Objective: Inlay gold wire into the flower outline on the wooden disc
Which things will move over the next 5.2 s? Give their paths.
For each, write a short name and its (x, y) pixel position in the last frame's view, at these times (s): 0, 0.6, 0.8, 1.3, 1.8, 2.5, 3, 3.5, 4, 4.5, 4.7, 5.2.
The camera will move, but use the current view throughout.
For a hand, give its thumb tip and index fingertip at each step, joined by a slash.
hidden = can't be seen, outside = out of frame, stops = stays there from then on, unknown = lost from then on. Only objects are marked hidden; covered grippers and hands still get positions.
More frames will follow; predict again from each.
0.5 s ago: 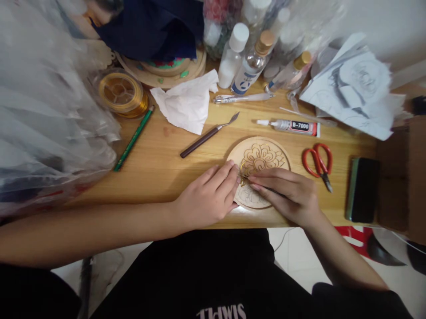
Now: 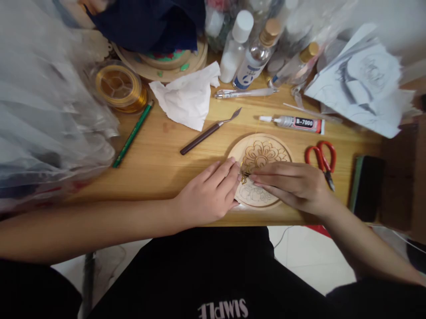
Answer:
black tweezers: (272, 181) (278, 179) (309, 164) (314, 179) (310, 202) (302, 210) (284, 190) (278, 189) (269, 188) (266, 189) (265, 189) (259, 186)
round wooden disc with flower outline: (259, 171) (259, 171) (259, 171) (259, 171) (255, 179) (258, 181) stops
left hand: (242, 200)/(238, 176) (241, 200)/(238, 176) (241, 201)/(238, 178) (231, 198)/(239, 177) (221, 190)/(241, 171) (245, 199)/(245, 169) (243, 199)/(243, 165) stops
right hand: (261, 186)/(249, 185) (264, 183)/(255, 180) (284, 160)/(282, 154) (299, 166)/(292, 162) (295, 190)/(291, 184) (286, 198)/(286, 192) (265, 180)/(269, 166) (258, 181)/(260, 169) (253, 179)/(255, 161) (251, 180)/(243, 162) (251, 180)/(242, 163) (251, 184)/(235, 176)

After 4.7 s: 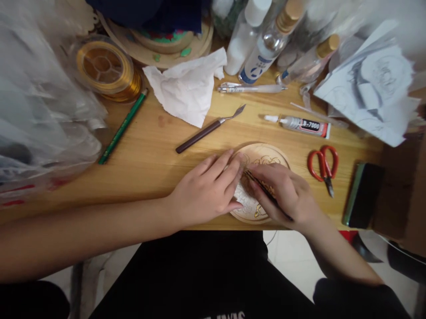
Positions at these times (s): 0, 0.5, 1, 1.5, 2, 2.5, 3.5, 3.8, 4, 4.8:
black tweezers: (268, 196) (262, 193) (290, 184) (315, 176) (310, 213) (326, 209) (292, 174) (297, 177) (303, 189) (274, 199)
round wooden disc with flower outline: (260, 183) (260, 183) (260, 183) (257, 186) (251, 198) (254, 195) (247, 193) stops
thin gold wire strand: hidden hidden hidden (263, 139) (270, 148) (279, 147) (280, 144) (283, 142) (273, 148) (276, 152)
left hand: (243, 202)/(241, 168) (243, 201)/(240, 169) (242, 199)/(239, 171) (241, 221)/(239, 169) (224, 228)/(245, 178) (225, 227)/(247, 178) (228, 222)/(241, 176) stops
right hand: (253, 185)/(245, 167) (252, 189)/(236, 180) (252, 189)/(237, 185) (299, 169)/(294, 159) (299, 198)/(297, 187) (303, 198)/(306, 186) (276, 179)/(265, 173) (275, 181)/(267, 173) (274, 183)/(270, 176) (258, 190)/(253, 183)

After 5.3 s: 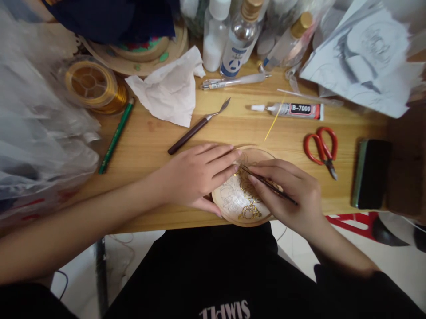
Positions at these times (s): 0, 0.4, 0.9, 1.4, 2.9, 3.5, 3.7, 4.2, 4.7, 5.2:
thin gold wire strand: (265, 140) (256, 143) (246, 147) (244, 152) (250, 146) (253, 145) stops

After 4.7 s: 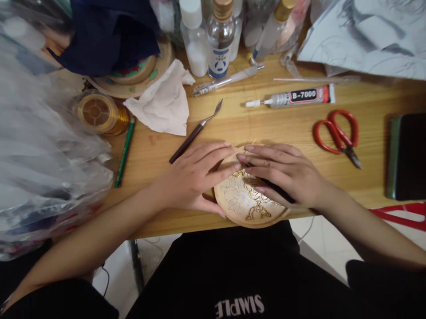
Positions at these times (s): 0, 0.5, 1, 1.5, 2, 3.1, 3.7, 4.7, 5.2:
black tweezers: (275, 186) (275, 187) (276, 186) (296, 174) (294, 168) (271, 150) (271, 157) (275, 168) (274, 174)
thin gold wire strand: (251, 144) (253, 142) (253, 142) (251, 144) (257, 133) hidden hidden hidden hidden
right hand: (254, 186)/(246, 173) (253, 188)/(245, 174) (253, 187)/(244, 173) (273, 177)/(260, 159) (265, 177)/(254, 168) (254, 165)/(244, 166) (254, 169)/(243, 168) (251, 169)/(244, 166) (251, 172)/(243, 166)

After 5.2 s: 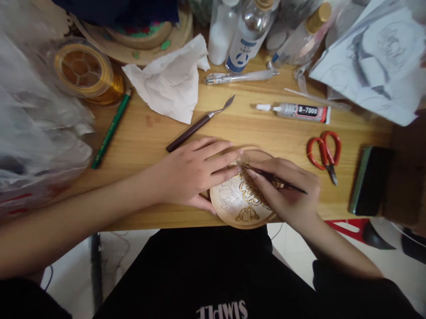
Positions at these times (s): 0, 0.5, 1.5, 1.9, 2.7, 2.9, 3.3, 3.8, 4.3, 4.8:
black tweezers: (276, 179) (274, 178) (280, 185) (276, 185) (272, 186) (268, 189) (262, 192) (258, 194) (271, 196) (270, 196)
round wooden disc with flower outline: (245, 187) (245, 187) (256, 183) stops
thin gold wire strand: hidden hidden (309, 183) (306, 182) (301, 181) (304, 182) (311, 184) (315, 186) (322, 189) (327, 189)
left hand: (219, 212)/(238, 170) (220, 211)/(238, 170) (240, 216)/(240, 170) (244, 215)/(239, 171) (242, 210)/(241, 170) (244, 210)/(239, 170) (243, 207)/(239, 170) (243, 209)/(239, 173) (241, 213)/(242, 169) (242, 212)/(241, 170)
right hand: (252, 174)/(246, 167) (250, 173)/(245, 168) (254, 174)/(252, 171) (252, 176)/(250, 173) (249, 176)/(248, 172) (246, 177)/(247, 173) (245, 178)/(243, 173) (243, 179)/(240, 173) (252, 181)/(252, 176) (250, 181)/(251, 176)

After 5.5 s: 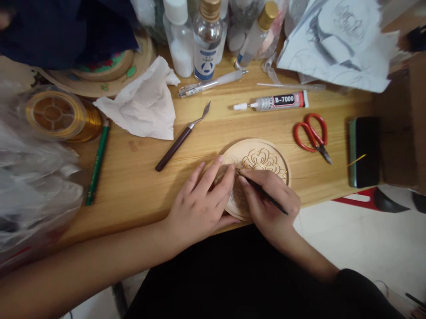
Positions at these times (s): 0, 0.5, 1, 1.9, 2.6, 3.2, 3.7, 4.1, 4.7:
black tweezers: (264, 192) (262, 193) (261, 193) (291, 192) (306, 202) (296, 205) (275, 195) (267, 186) (266, 189)
thin gold wire strand: (316, 175) (315, 174) (308, 172) (302, 172) (311, 171) (308, 172) (319, 172) (310, 170) (301, 171)
left hand: (243, 209)/(236, 177) (243, 208)/(235, 175) (241, 205)/(235, 175) (244, 213)/(234, 172) (243, 217)/(232, 167) (246, 225)/(236, 170) stops
right hand: (242, 182)/(240, 176) (242, 183)/(240, 177) (242, 183)/(239, 177) (260, 180)/(263, 173) (268, 190)/(276, 176) (266, 192)/(268, 182) (253, 186)/(252, 179) (246, 179)/(244, 174) (244, 181)/(242, 177)

